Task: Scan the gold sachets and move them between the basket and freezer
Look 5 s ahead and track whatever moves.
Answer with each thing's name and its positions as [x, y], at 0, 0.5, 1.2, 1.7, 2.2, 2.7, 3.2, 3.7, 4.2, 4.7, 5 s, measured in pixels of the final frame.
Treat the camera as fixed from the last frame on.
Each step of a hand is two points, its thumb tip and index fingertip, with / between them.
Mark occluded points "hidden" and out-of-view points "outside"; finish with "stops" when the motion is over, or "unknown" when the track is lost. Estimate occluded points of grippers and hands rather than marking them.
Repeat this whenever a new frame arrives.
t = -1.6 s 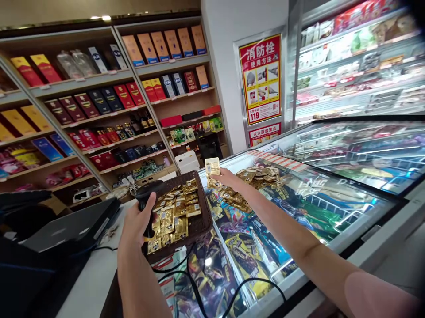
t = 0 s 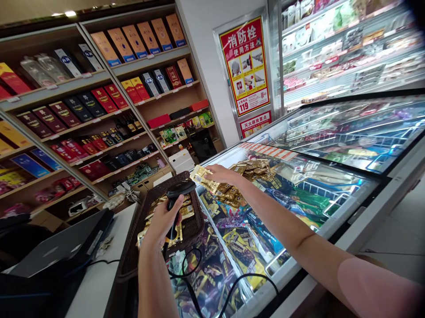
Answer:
black handheld barcode scanner: [179, 191] [179, 190] [99, 225] [94, 234] [108, 223] [124, 206] [167, 194] [177, 193] [183, 191] [184, 190] [179, 192]
gold sachet: hidden hidden hidden hidden hidden [199, 189] [201, 181] [201, 180] [203, 180] stops
left hand: [185, 196]/[183, 207] [185, 196]/[182, 208] [108, 221]/[114, 232] [105, 227]/[113, 236] [116, 219]/[122, 229] [131, 208]/[135, 217] [174, 199]/[172, 210] [184, 197]/[180, 210] [192, 195]/[186, 210] [191, 195]/[187, 209] [186, 197]/[182, 208]
right hand: [205, 177]/[201, 174] [204, 178]/[203, 173] [226, 175]/[225, 172] [187, 196]/[181, 190] [190, 188]/[186, 188] [204, 187]/[203, 181] [206, 180]/[205, 180] [207, 178]/[206, 178] [208, 178]/[206, 178] [208, 178]/[207, 178] [212, 177]/[210, 176]

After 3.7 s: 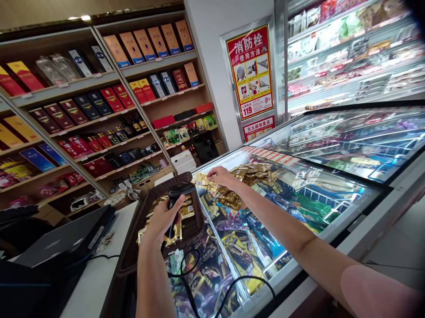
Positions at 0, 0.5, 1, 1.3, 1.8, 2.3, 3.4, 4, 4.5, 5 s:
black handheld barcode scanner: [179, 192] [186, 190] [186, 190] [182, 191] [139, 208] [116, 227] [164, 194] [185, 189] stops
gold sachet: hidden hidden hidden hidden hidden hidden [201, 178] [207, 171] stops
left hand: [186, 196]/[182, 208] [194, 195]/[187, 209] [193, 194]/[188, 208] [188, 196]/[183, 207] [147, 208]/[145, 221] [127, 222]/[126, 236] [170, 198]/[169, 208] [191, 196]/[185, 207] stops
right hand: [209, 179]/[208, 179] [209, 179]/[208, 179] [210, 179]/[208, 178] [214, 178]/[212, 178] [233, 176]/[233, 173] [187, 210]/[181, 212] [202, 173]/[205, 173] [208, 166]/[210, 169] stops

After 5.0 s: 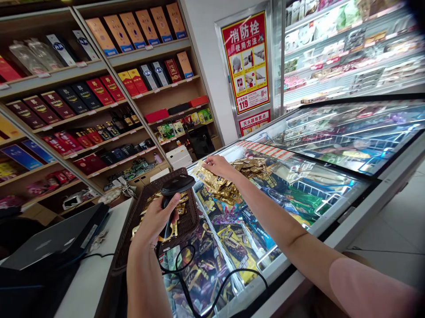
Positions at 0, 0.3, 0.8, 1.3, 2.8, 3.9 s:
black handheld barcode scanner: [177, 185] [178, 186] [164, 191] [97, 234] [163, 187] [177, 184]
gold sachet: [200, 170] [200, 169] [213, 169] hidden hidden hidden
left hand: [181, 194]/[176, 207] [183, 194]/[178, 206] [171, 198]/[165, 211] [113, 226]/[111, 238] [171, 193]/[168, 204] [184, 190]/[180, 201]
right hand: [202, 165]/[205, 168] [203, 166]/[205, 167] [214, 164]/[216, 164] [211, 177]/[214, 172] [202, 172]/[204, 169] [203, 171]/[203, 167]

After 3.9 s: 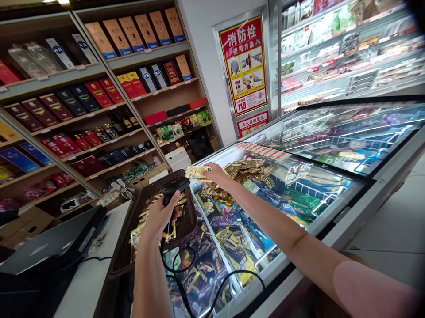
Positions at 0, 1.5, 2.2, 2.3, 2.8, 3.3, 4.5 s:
black handheld barcode scanner: [175, 186] [102, 228] [137, 197] [144, 193] [161, 188] [168, 188] hidden
gold sachet: hidden [158, 217] [194, 181] [195, 180] [195, 176] [196, 173] hidden
left hand: [181, 192]/[178, 203] [116, 221]/[117, 233] [145, 196]/[149, 206] [153, 195]/[156, 204] [169, 195]/[166, 206] [174, 195]/[171, 208] unknown
right hand: [201, 173]/[201, 168] [166, 226]/[170, 216] [198, 173]/[198, 172] [198, 172]/[198, 170] [199, 170]/[199, 167] [201, 168]/[201, 166] [211, 172]/[213, 168]

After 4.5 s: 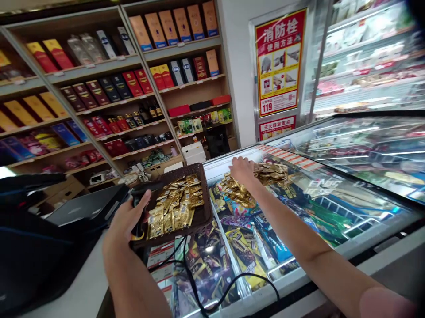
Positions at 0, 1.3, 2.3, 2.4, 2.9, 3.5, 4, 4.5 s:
black handheld barcode scanner: hidden [177, 174] [197, 175] [197, 176] [183, 176] [129, 200] [130, 199] [138, 193]
gold sachet: hidden [217, 169] [226, 165] [230, 163] hidden hidden hidden hidden
right hand: [231, 168]/[233, 164] [220, 172]/[221, 169] [229, 165]/[230, 163] [233, 163]/[234, 162] [252, 168]/[254, 166] [189, 206]/[193, 199] [193, 228]/[185, 207] [187, 209]/[184, 203]

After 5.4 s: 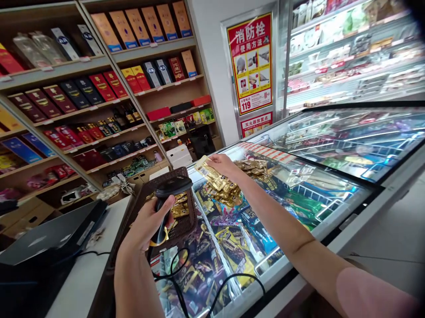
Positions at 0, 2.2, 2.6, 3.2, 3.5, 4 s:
black handheld barcode scanner: [171, 187] [98, 211] [100, 212] [155, 189] [170, 185] [174, 184]
gold sachet: hidden [150, 234] [147, 229] [198, 178] [207, 173] [211, 167]
left hand: [178, 197]/[172, 209] [108, 209]/[114, 221] [109, 211]/[114, 221] [162, 195]/[160, 205] [177, 192]/[172, 205] [180, 192]/[173, 207]
right hand: [205, 162]/[206, 165] [145, 236]/[154, 229] [156, 238]/[159, 221] [202, 176]/[204, 177] [209, 171]/[211, 173] [216, 166]/[216, 168]

